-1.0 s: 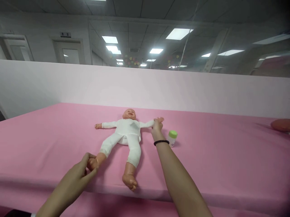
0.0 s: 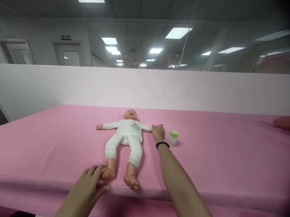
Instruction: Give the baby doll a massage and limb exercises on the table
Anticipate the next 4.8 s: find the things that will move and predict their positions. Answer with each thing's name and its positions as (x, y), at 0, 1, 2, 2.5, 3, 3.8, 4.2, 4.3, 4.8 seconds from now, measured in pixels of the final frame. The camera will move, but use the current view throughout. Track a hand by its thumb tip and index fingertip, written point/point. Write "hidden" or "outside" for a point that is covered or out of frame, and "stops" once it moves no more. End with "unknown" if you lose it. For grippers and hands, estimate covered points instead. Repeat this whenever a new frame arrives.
right hand: (154, 126)/(161, 124) (137, 142)/(138, 134) (133, 148)/(128, 139) (135, 154)/(127, 145) (152, 170)/(147, 161) (147, 169)/(141, 160) (132, 146)/(127, 138) (137, 159)/(132, 150) (130, 141)/(126, 133)

